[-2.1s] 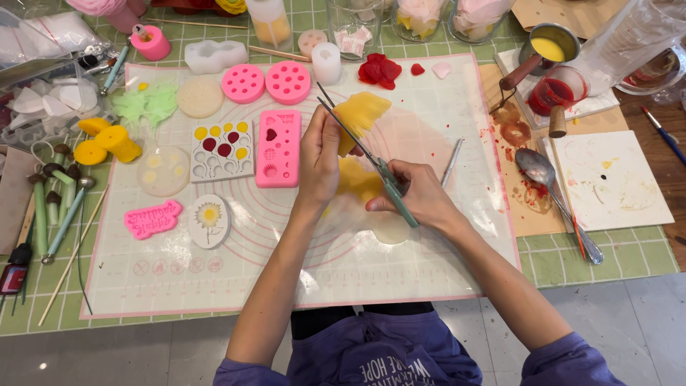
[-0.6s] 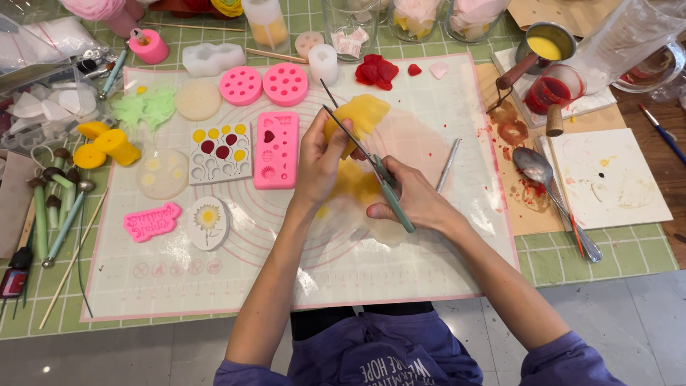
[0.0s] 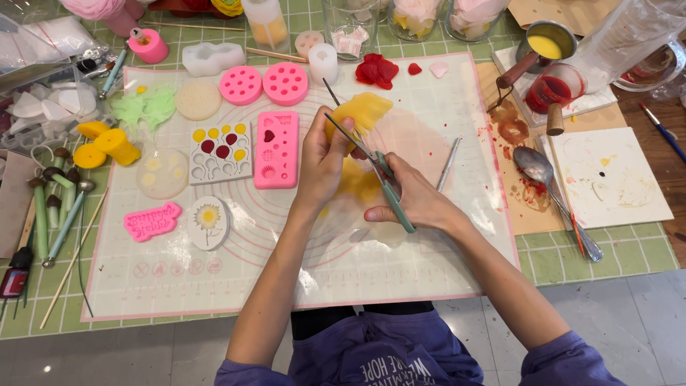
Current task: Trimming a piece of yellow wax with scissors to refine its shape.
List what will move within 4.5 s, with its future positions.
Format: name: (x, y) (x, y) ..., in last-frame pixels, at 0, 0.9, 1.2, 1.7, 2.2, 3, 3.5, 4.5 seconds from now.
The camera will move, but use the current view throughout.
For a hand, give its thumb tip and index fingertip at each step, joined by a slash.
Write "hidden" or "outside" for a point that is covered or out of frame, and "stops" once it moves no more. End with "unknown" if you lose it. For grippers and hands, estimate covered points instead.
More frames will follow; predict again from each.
left hand: (348, 121)/(347, 132) (356, 126)/(349, 128) (360, 131)/(352, 129) (352, 124)/(345, 125) (337, 118)/(346, 128) (330, 117)/(346, 126) (324, 115)/(344, 123) (346, 122)/(346, 128)
right hand: (364, 220)/(382, 176) (368, 219)/(379, 177) (370, 218)/(379, 176) (367, 220)/(376, 176) (364, 219)/(379, 175) (362, 209)/(387, 186) (364, 202)/(390, 193) (364, 217)/(381, 180)

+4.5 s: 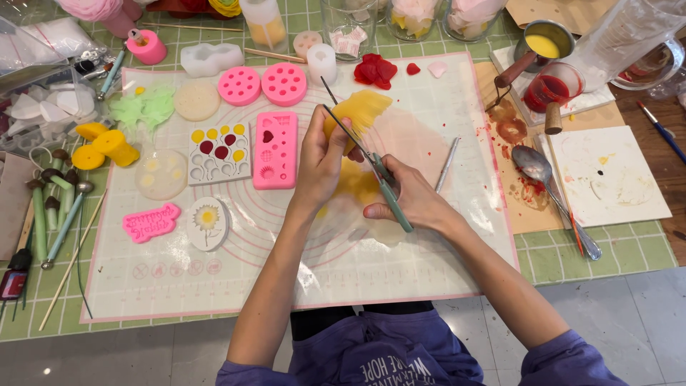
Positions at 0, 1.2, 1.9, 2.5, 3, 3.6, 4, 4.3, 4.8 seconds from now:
left hand: (345, 121)/(345, 127) (352, 126)/(346, 127) (352, 124)/(346, 127) (333, 117)/(338, 121) (341, 121)/(333, 120) stops
right hand: (363, 217)/(380, 179) (366, 217)/(379, 180) (368, 215)/(379, 179) (366, 217)/(378, 180) (364, 214)/(379, 178) (364, 207)/(381, 184) (365, 199)/(385, 190) stops

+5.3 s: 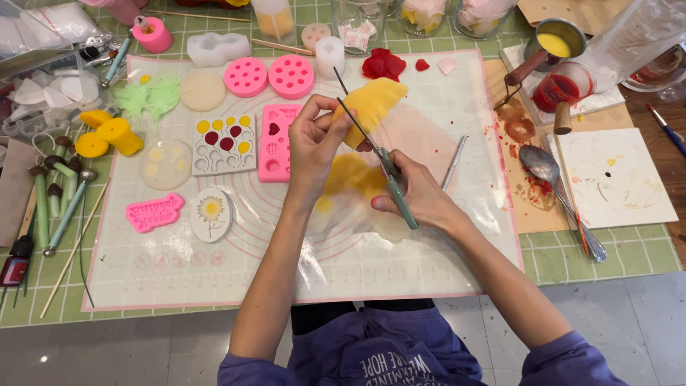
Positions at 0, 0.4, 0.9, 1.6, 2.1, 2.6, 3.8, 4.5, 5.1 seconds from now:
left hand: (349, 115)/(342, 113) (357, 119)/(339, 117) (338, 109)/(337, 118) (332, 109)/(335, 119) stops
right hand: (369, 205)/(388, 177) (368, 211)/(385, 171) (364, 214)/(387, 173) (366, 211)/(388, 173) (380, 209)/(376, 182) (376, 204)/(375, 181) (370, 208)/(376, 180) (369, 201)/(384, 183) (373, 191)/(385, 187)

